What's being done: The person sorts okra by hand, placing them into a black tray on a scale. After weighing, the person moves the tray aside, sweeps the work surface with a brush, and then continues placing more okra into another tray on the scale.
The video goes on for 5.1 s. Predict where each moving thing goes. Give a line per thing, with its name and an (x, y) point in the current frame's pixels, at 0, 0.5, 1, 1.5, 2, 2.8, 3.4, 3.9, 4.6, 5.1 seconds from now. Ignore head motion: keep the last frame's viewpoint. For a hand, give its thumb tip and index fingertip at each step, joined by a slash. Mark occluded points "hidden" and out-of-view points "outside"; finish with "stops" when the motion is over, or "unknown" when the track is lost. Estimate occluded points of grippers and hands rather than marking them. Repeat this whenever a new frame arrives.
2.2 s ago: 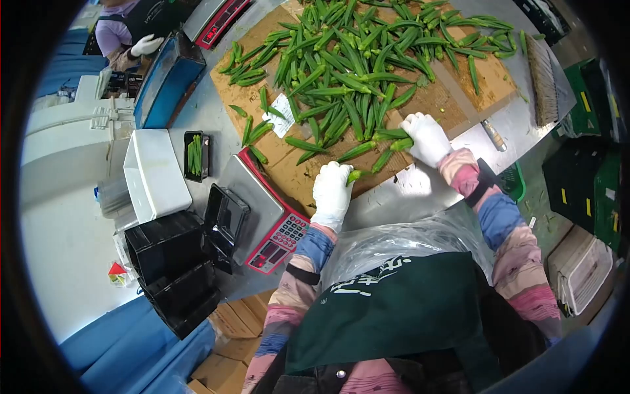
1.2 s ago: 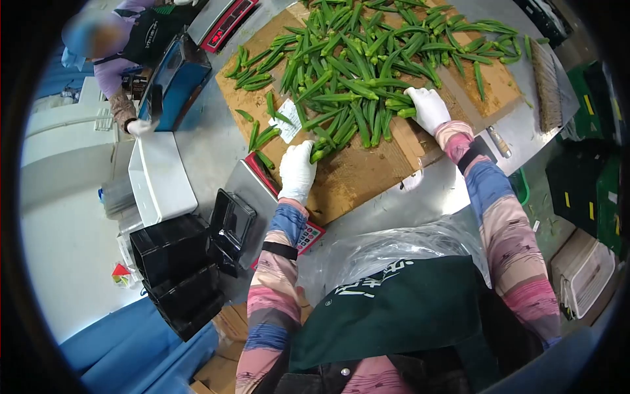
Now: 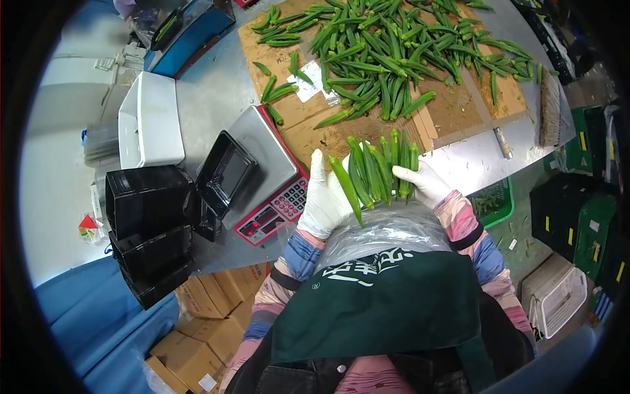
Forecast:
bunch of green okra pods: (377, 171) (372, 172) (378, 170) (374, 179) (383, 183) (252, 179) (227, 154) (223, 169) stops
green okra pod: hidden hidden hidden hidden hidden hidden (389, 113) (411, 114) (394, 126) (350, 166)
left hand: (318, 150)/(367, 148) (323, 151)/(367, 146) (335, 157)/(368, 150) (348, 165)/(382, 147) (379, 175)/(394, 157) (210, 187)/(249, 137) (234, 163)/(214, 135) (261, 164)/(245, 143) (353, 175)/(342, 148) (357, 194)/(356, 173)
right hand: (393, 173)/(387, 163) (384, 165)/(378, 163) (396, 161)/(390, 160) (407, 180)/(409, 161) (416, 172)/(418, 157) (364, 154)/(351, 140) (384, 103)/(394, 96) (407, 106)/(410, 100) (385, 125)/(391, 117) (344, 170)/(348, 160)

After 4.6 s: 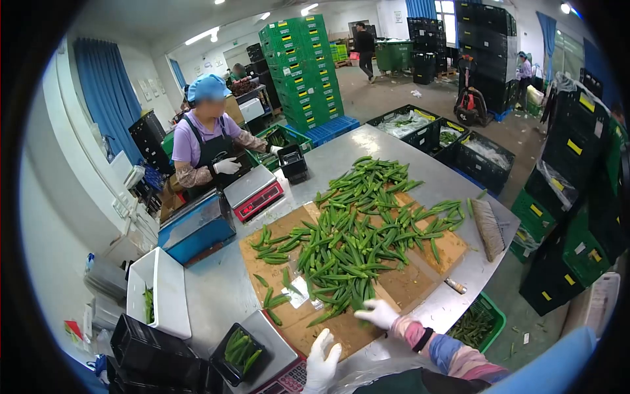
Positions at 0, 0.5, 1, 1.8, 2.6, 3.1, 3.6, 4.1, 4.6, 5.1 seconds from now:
green okra pod: (363, 313) (336, 344) (267, 346) hidden hidden hidden hidden hidden hidden hidden
left hand: (338, 347)/(328, 334) (343, 359)/(341, 347) (273, 352)/(265, 338) (238, 366)/(230, 354) (251, 352)/(241, 344) (252, 346)/(237, 329) (253, 343)/(244, 325) (249, 340)/(245, 336) (244, 337)/(239, 331) (199, 385)/(202, 382)
right hand: (357, 314)/(361, 308) (333, 347)/(334, 342) (330, 351)/(327, 343) (337, 352)/(334, 348) (337, 355)/(333, 353) (338, 354)/(334, 352) (338, 354)/(336, 352) (340, 353)/(337, 351) (343, 354)/(340, 353) (346, 358)/(342, 357)

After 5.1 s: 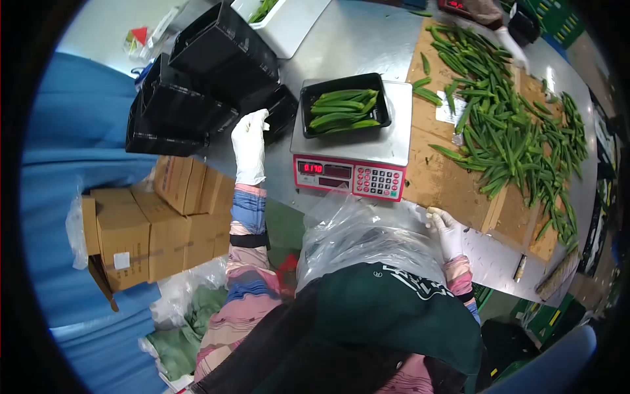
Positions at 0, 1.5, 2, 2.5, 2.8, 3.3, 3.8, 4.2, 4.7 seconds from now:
black plastic tray: (345, 105) (379, 132) (379, 134) (378, 104) (360, 49) (351, 39) stops
black plastic tray: (278, 111) (278, 111) (278, 111) (278, 111) (278, 111) (278, 111) (274, 116) (278, 111) (365, 94)
bunch of green okra pods: (343, 110) (379, 133) (378, 134) (378, 107) (359, 49) (352, 40) stops
slender green okra pod: (446, 153) (449, 133) hidden hidden hidden hidden hidden hidden hidden
left hand: (262, 114)/(267, 112) (335, 125)/(333, 114) (335, 127)/(334, 120) (341, 92)/(344, 94) (334, 50)/(335, 52) (265, 93)/(264, 88) (274, 135)/(276, 135) (270, 126)/(268, 122) (326, 124)/(323, 118)
right hand: (433, 215)/(429, 209) (450, 149)/(451, 147) (434, 149)/(433, 139) (438, 221)/(436, 216) (445, 209)/(443, 205) (431, 211)/(428, 209) (425, 213)/(425, 209) (429, 219)/(428, 215) (443, 224)/(439, 221)

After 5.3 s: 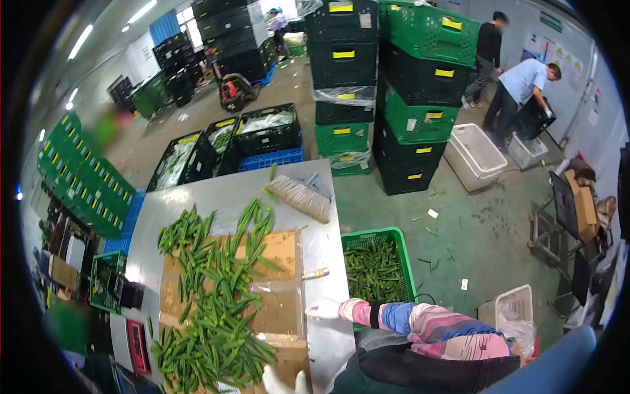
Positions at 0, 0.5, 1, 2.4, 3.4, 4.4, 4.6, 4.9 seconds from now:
grey broom-head brush: (302, 195) (300, 194) (301, 190) (304, 161) (202, 328) (216, 310) (212, 332) (260, 287)
left hand: (297, 375)/(267, 369) (322, 315)/(292, 301) (320, 316)/(291, 302) (319, 314)/(294, 304) (285, 324)/(276, 319) (285, 351)/(276, 349) (307, 355)/(290, 349) (313, 358)/(293, 351)
right hand: (307, 313)/(307, 316) (315, 208)/(326, 198) (310, 189)/(326, 178) (294, 165)/(298, 156) (217, 335)/(203, 324) (235, 320)/(221, 307) (234, 337)/(218, 325) (280, 297)/(264, 283)

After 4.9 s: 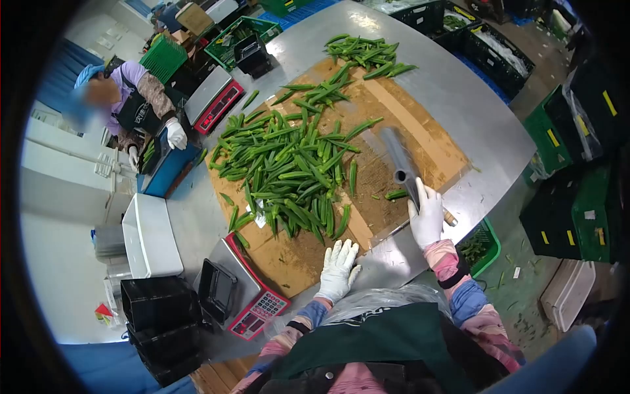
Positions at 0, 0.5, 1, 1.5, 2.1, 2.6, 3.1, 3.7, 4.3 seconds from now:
grey broom-head brush: (396, 169) (344, 244) (417, 298) (423, 291) (429, 293) (427, 293) (428, 290) (428, 297) (478, 233)
left hand: (359, 268)/(355, 246) (359, 272)/(353, 256) (361, 289)/(357, 269) (363, 302)/(359, 290) (365, 297)/(360, 284) (365, 303)/(362, 291) (370, 301)/(367, 287) (360, 272)/(356, 255) (361, 290)/(361, 274)
right hand: (409, 203)/(414, 179) (369, 287)/(369, 266) (411, 341)/(427, 328) (420, 334)/(435, 319) (424, 336)/(439, 321) (423, 335)/(438, 321) (423, 334)/(437, 320) (419, 339)/(437, 326) (474, 262)/(482, 253)

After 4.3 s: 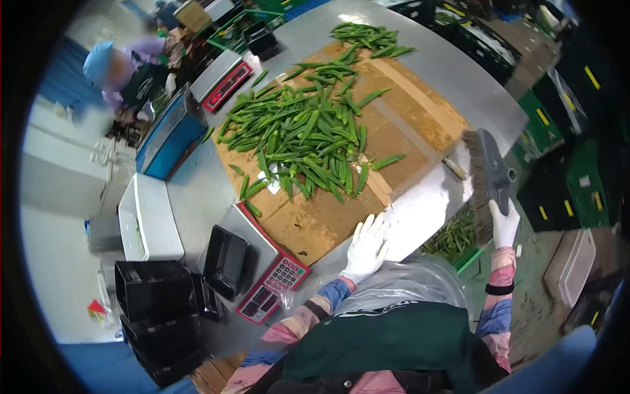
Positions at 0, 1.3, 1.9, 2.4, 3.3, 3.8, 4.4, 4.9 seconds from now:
grey broom-head brush: (488, 183) (459, 132) stops
short green okra pod: hidden hidden (298, 211) (303, 237) (334, 245) (329, 251) hidden hidden
left hand: (388, 243)/(387, 225) (315, 151)/(309, 142) (336, 197)/(333, 187) (299, 250)/(297, 250) (325, 257)/(328, 254) (319, 262)/(323, 258) (390, 227)/(387, 215) (341, 251)/(336, 234)
right hand: (492, 202)/(498, 195) (331, 146)/(324, 134) (372, 216)/(359, 195) (343, 183)/(332, 173) (336, 195)/(335, 188) (312, 170)/(322, 160) (491, 211)/(492, 200) (327, 142)/(334, 151)

